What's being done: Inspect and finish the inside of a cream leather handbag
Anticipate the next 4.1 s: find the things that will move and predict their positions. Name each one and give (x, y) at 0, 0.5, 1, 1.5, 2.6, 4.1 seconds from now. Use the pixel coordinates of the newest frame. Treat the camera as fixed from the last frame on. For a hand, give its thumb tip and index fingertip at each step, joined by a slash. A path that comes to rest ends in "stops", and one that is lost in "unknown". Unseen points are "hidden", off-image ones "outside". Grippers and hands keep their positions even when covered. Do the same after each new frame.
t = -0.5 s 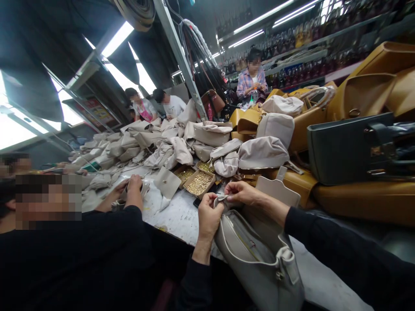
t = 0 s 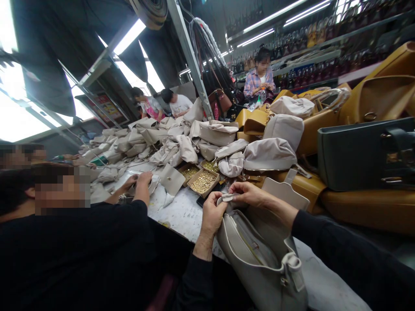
left hand: (228, 200)/(225, 197) (228, 199)/(226, 196) (228, 202)/(225, 196) (230, 202)/(230, 197) (228, 199)/(223, 195) (237, 196)/(235, 193)
right hand: (228, 201)/(231, 196) (230, 199)/(230, 196) (231, 197)/(229, 197) (231, 196)/(233, 196) (236, 202)/(231, 205) (243, 198)/(241, 193)

